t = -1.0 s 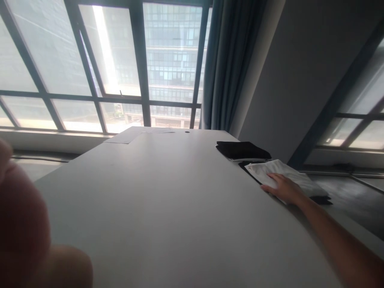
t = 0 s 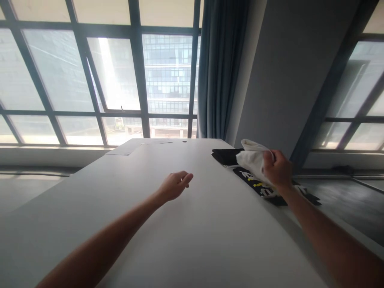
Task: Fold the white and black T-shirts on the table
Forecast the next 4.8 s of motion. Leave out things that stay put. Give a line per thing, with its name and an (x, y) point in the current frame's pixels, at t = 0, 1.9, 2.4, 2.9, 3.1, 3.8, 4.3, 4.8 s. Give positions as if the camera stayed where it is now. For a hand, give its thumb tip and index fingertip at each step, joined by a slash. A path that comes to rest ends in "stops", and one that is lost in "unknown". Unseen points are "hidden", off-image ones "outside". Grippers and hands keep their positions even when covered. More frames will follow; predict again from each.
small white T-shirt: hidden hidden (102, 200) (104, 182) (98, 181) (82, 189) stops
black T-shirt with white and yellow print: (264, 187) (264, 187) (264, 187) (283, 190) (281, 187) (191, 178) (161, 177) (146, 186)

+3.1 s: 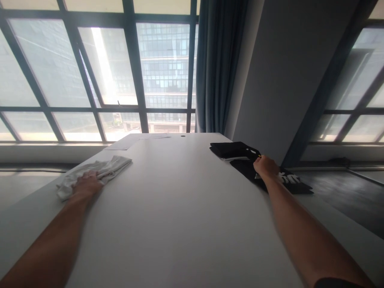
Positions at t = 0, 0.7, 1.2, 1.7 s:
small white T-shirt: (96, 174) (78, 179) stops
black T-shirt with white and yellow print: (270, 172) (183, 164) (155, 166) (142, 176)
left hand: (102, 178)/(100, 176) (180, 188)/(181, 175) (146, 161)/(147, 162) (121, 153)/(123, 152)
right hand: (259, 160)/(260, 161) (201, 124)/(197, 128) (192, 151)/(192, 155) (175, 158)/(183, 166)

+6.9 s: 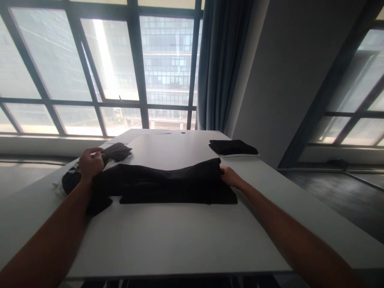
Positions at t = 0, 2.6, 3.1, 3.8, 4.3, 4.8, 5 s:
long plain black garment: (168, 184) (76, 179) stops
plain black T-shirt: (233, 147) (174, 168) (162, 185) (160, 188) (160, 181) (179, 188) (176, 185)
left hand: (111, 150)/(112, 149) (171, 182)/(165, 161) (173, 182)/(172, 176) (139, 168)/(138, 165) (128, 154)/(132, 155) (173, 183)/(175, 177) (191, 195)/(194, 168)

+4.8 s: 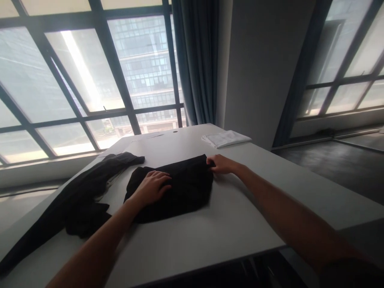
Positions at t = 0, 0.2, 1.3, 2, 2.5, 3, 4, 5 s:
plain black T-shirt: (174, 188) (171, 185) hidden (113, 165) (94, 184) (85, 192) stops
large white T-shirt: (226, 138) (226, 138) (226, 138) (226, 138) (222, 146) (195, 170) (189, 167) (196, 169)
left hand: (170, 184)/(171, 178) (191, 192)/(190, 165) unknown
right hand: (210, 170)/(209, 167) (211, 156)/(214, 154) (214, 169)/(217, 166) (216, 149)/(216, 150) (211, 165)/(211, 164) (203, 168)/(207, 173) (214, 156)/(217, 159) (227, 150)/(226, 150)

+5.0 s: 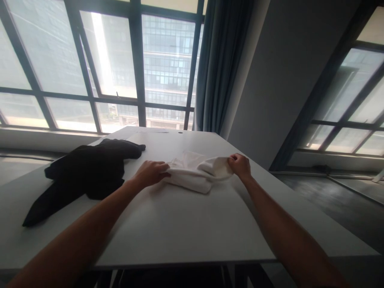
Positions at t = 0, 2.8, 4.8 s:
large white T-shirt: (195, 172) hidden (68, 165)
right hand: (230, 160)/(229, 160) (208, 185)/(204, 180) (122, 198)/(120, 180)

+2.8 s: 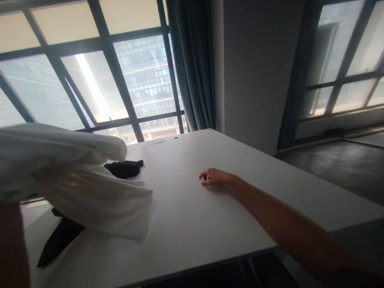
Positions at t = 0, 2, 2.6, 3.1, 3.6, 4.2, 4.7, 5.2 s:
small white T-shirt: hidden hidden (108, 199) (108, 199) (108, 199) (103, 192) (126, 184) (188, 172)
black T-shirt with white and yellow print: hidden (110, 202) (120, 192) (139, 184) (136, 175) (109, 178) (104, 181) (103, 184)
right hand: (204, 185)/(200, 181) (122, 219)/(118, 202) (157, 180)/(156, 183) (184, 173)/(181, 171) (143, 168)/(139, 165) (144, 198)/(143, 190) (161, 184)/(160, 180) (213, 168)/(211, 168)

